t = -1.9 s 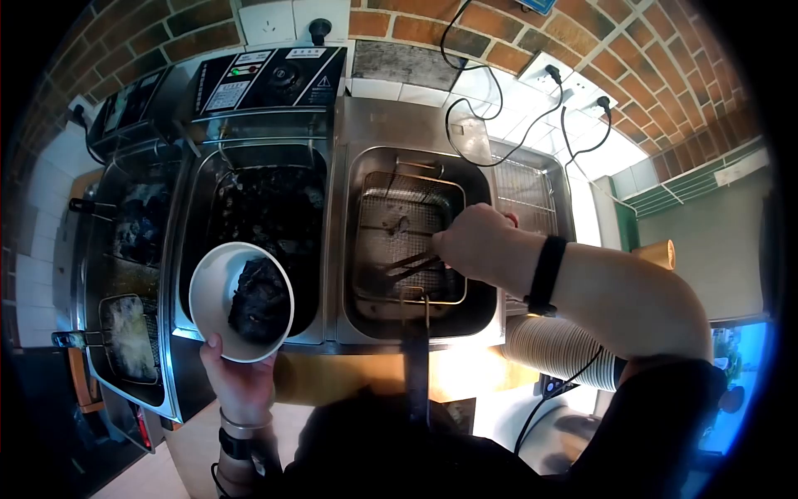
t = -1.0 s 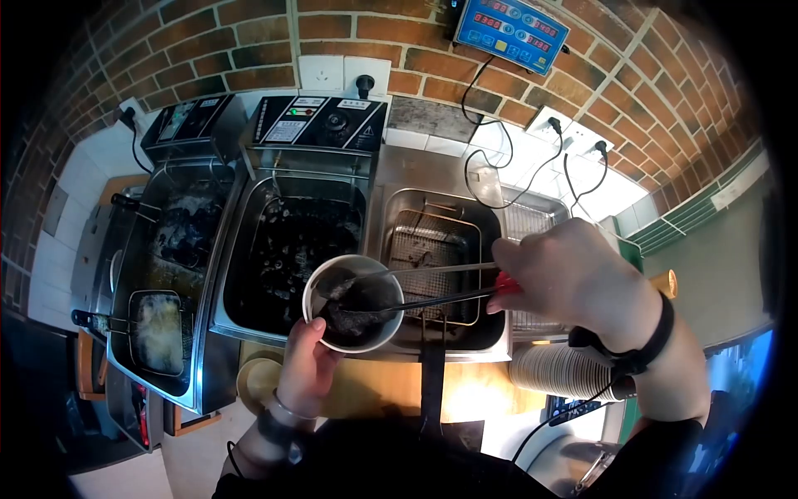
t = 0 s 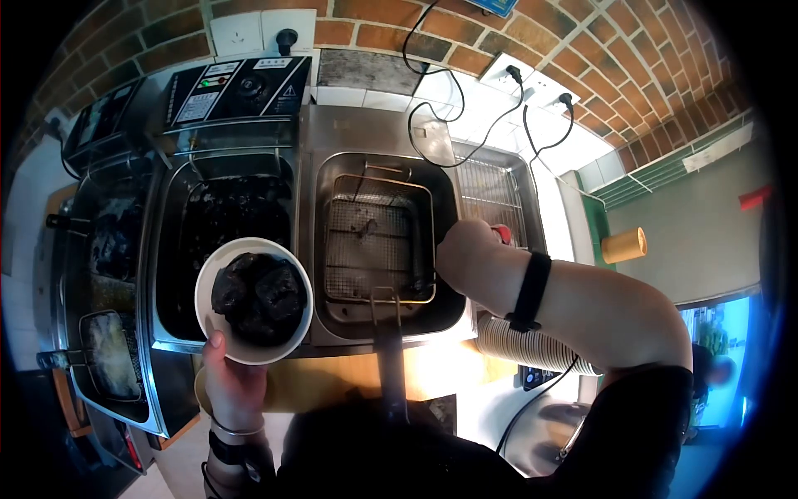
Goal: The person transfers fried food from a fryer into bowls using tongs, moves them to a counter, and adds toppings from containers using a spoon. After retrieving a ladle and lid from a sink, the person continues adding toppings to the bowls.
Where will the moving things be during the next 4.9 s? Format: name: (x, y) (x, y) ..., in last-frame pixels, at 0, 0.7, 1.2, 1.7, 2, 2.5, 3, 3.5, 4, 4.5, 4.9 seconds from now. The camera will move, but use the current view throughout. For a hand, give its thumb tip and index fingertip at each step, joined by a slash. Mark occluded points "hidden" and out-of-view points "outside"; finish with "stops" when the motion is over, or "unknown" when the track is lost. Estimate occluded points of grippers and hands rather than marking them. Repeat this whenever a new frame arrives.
metal tongs with red grip: (496, 235) (311, 291) (354, 320) (302, 349) (213, 316) (108, 338) (119, 362) (150, 381) (169, 379) (202, 431) (196, 448)
paper bowl with white inside: (254, 301) (248, 325) (255, 409) (344, 376) stops
black-handled fry basket of black tofu: (117, 237) (117, 237) (117, 237) (117, 237) (117, 237) (117, 237) (117, 237) (117, 237) (117, 237) (106, 238) (61, 247)
black-handled fry basket of golden strips: (110, 356) (110, 356) (110, 356) (110, 356) (110, 356) (110, 356) (86, 360) (111, 347) (120, 339) stops
left hand: (207, 329)/(229, 296) (213, 349)/(247, 320) (225, 423)/(238, 391) (315, 366)/(326, 362) (262, 434)/(272, 409) (49, 385)/(35, 367) unknown
right hand: (472, 275)/(473, 265) (413, 286)/(446, 267) (470, 344)/(522, 286) (391, 378)/(428, 323) (282, 368)/(292, 310) (138, 391)/(139, 362) (150, 414)/(160, 392) (189, 431)/(201, 406) (194, 441)/(216, 428) (212, 484)/(246, 488) (213, 498)/outside

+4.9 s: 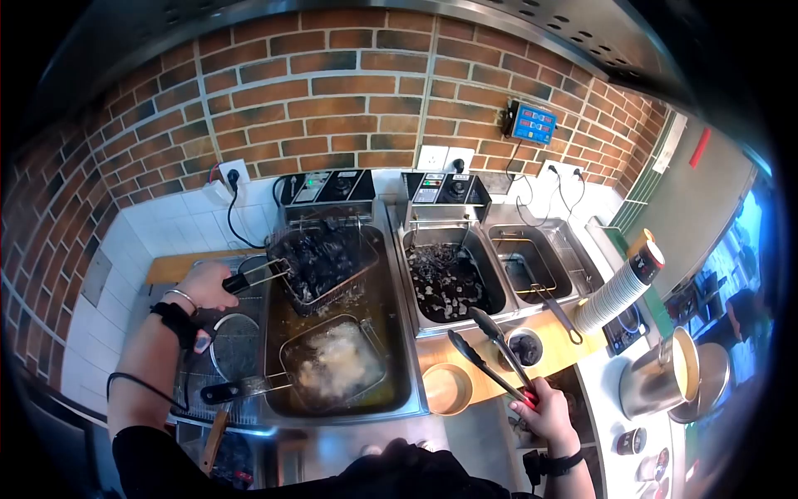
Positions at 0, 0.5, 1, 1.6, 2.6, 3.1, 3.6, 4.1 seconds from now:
metal tongs with red grip: (496, 359) (518, 363) (572, 340) (583, 295) (594, 295) (598, 294) (600, 293) (605, 291)
wire fry basket with blue handle: (524, 264) (524, 264) (524, 264) (524, 264) (546, 253) (550, 257) (554, 257) (557, 254)
black-handled fry basket of black tofu: (324, 258) (339, 261) (370, 248) (384, 252) (362, 242) (347, 235) (362, 243) (368, 247)
left hand: (231, 299)/(225, 291) (311, 351)/(304, 341) (374, 314)/(368, 313) (397, 324)/(388, 319) (391, 321)/(379, 316) (384, 320)/(369, 316) (393, 321)/(383, 315) (403, 320)/(392, 316)
right hand: (509, 404)/(530, 391) (530, 406)/(548, 395) (582, 375)/(590, 363) (580, 314)/(576, 320) (587, 341)/(582, 331) (588, 335)/(583, 323) (595, 333)/(587, 320) (600, 333)/(593, 320)

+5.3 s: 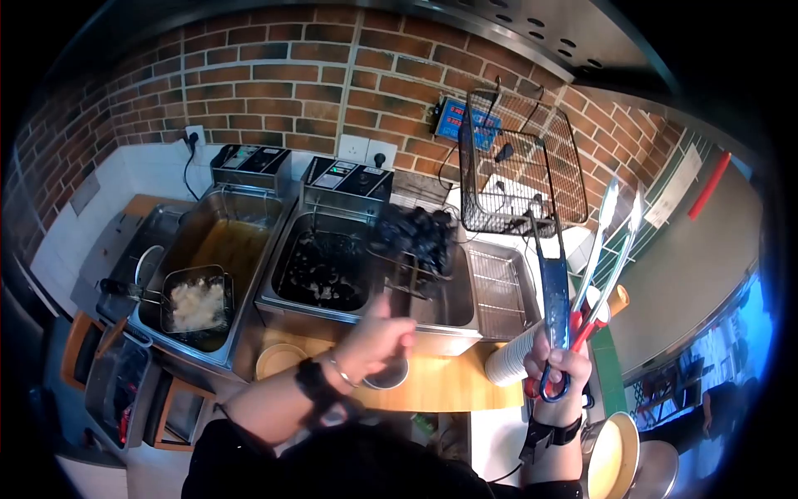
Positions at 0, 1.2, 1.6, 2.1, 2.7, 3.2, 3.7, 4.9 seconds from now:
metal tongs with red grip: (601, 268) (363, 270) (330, 292) (347, 231) (369, 225) (413, 339) (463, 261) (396, 363)
wire fry basket with blue handle: (521, 165) (326, 231) (318, 235) (332, 240) stops
black-handled fry basket of black tofu: (413, 240) (423, 280) stops
left hand: (416, 320)/(407, 307) (335, 377)/(344, 379) (277, 342)/(294, 345) (288, 350)/(302, 354) (312, 373)/(317, 378) (350, 369)/(356, 375) (363, 371)/(360, 374) (353, 374)/(351, 377)
right hand: (558, 351)/(548, 321) (338, 294)/(332, 294) (312, 323)/(318, 319) (370, 239)/(379, 222) (393, 228)/(398, 215) (455, 331)/(456, 321) (488, 265)/(488, 256) (439, 372)/(432, 356)

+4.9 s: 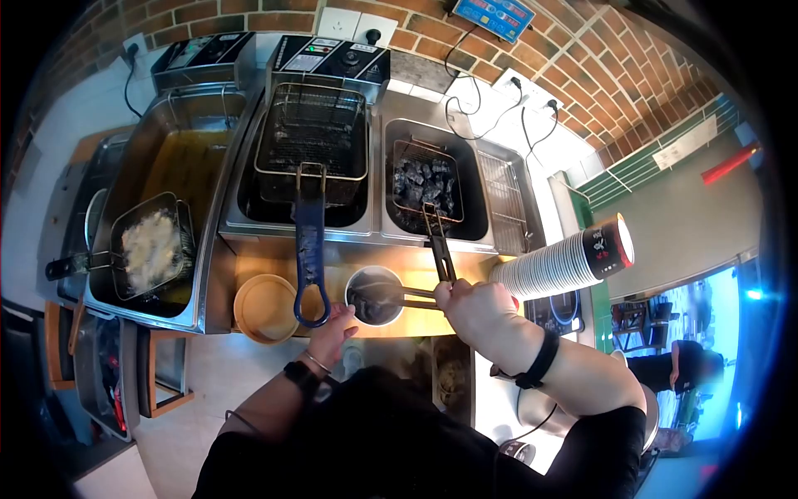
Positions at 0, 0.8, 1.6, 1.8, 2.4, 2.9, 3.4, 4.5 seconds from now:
metal tongs with red grip: (411, 297) (391, 313) (468, 355) (549, 433) outside (542, 467) (551, 418) (535, 213)
paper bowl with white inside: (374, 296) (371, 297) (375, 309) (424, 376) (499, 490) (509, 493) (509, 493) hidden
left hand: (351, 304)/(349, 308) (351, 301)/(348, 302) (346, 305)/(345, 301) (395, 359)/(396, 355) (496, 483)/(489, 479) (566, 375)/(566, 372) (628, 246)/(631, 242) (464, 312)/(445, 260)
right hand: (466, 308)/(456, 288) (410, 339)/(425, 343) (482, 401)/(493, 399) (535, 472)/(537, 472) outside (515, 495)/(517, 490) (513, 451)/(525, 440) (506, 280)/(513, 256)

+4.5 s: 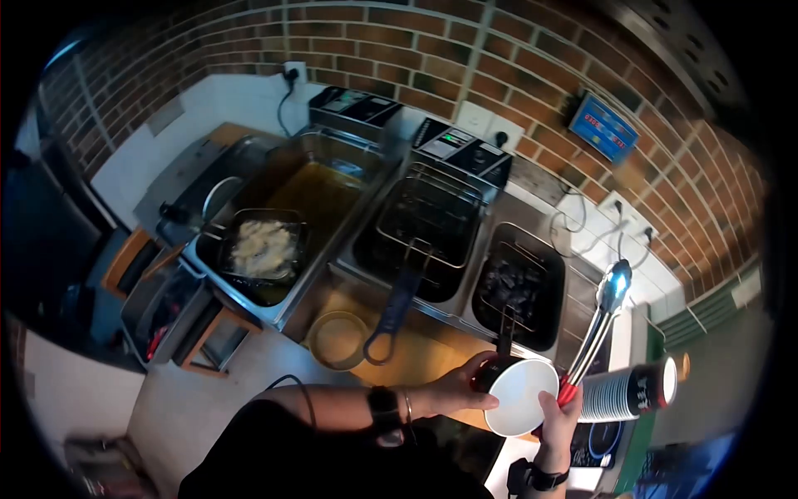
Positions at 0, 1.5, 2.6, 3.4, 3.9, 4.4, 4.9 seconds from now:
metal tongs with red grip: (592, 337) (540, 295) (574, 293) (548, 282) (541, 286) (541, 283) (526, 282)
paper bowl with white inside: (520, 397) (450, 371) stops
black-handled fry basket of golden strips: (263, 247) (273, 250) (320, 165) (327, 168) stops
left hand: (496, 401)/(501, 356) (174, 228)/(178, 219) (251, 161)/(240, 150) (438, 413)/(464, 396) outside/(597, 484) (429, 400)/(427, 395) (429, 374)/(418, 366)
right hand: (546, 389)/(561, 371) (536, 343)/(556, 333) (570, 349)/(592, 338) (565, 298)/(576, 283) (563, 296)/(574, 281) (563, 294)/(574, 279) (538, 295)/(546, 289)

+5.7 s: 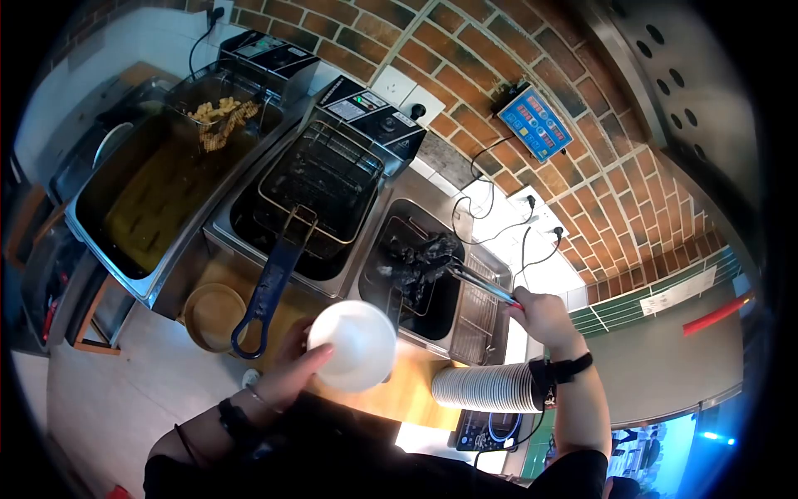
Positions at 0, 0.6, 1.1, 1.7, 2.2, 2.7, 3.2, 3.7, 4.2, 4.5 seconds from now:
metal tongs with red grip: (480, 282) (472, 326) (466, 327) (486, 325) (463, 287) (436, 288) (479, 272) (430, 331) (465, 334) (487, 281)
paper bowl with white inside: (352, 346) (409, 303) (415, 308) (396, 290) (370, 317) (368, 323) (375, 298) (396, 302) (376, 302) (369, 298)
left hand: (333, 345)/(328, 318) (392, 285)/(383, 276) (400, 296)/(387, 272) (369, 271)/(373, 265) (331, 291)/(354, 286) (339, 302)/(355, 293) (344, 280)/(351, 274) (382, 295)/(367, 270) (357, 290)/(351, 277) (341, 286)/(342, 270)
right hand: (509, 307)/(519, 300) (511, 350)/(528, 333) (510, 351)/(521, 337) (528, 344)/(535, 360) (477, 305)/(497, 304) (450, 301)/(460, 303) (508, 312)/(525, 309) (470, 359)/(484, 356) (508, 359)/(521, 353) (522, 310)/(534, 307)

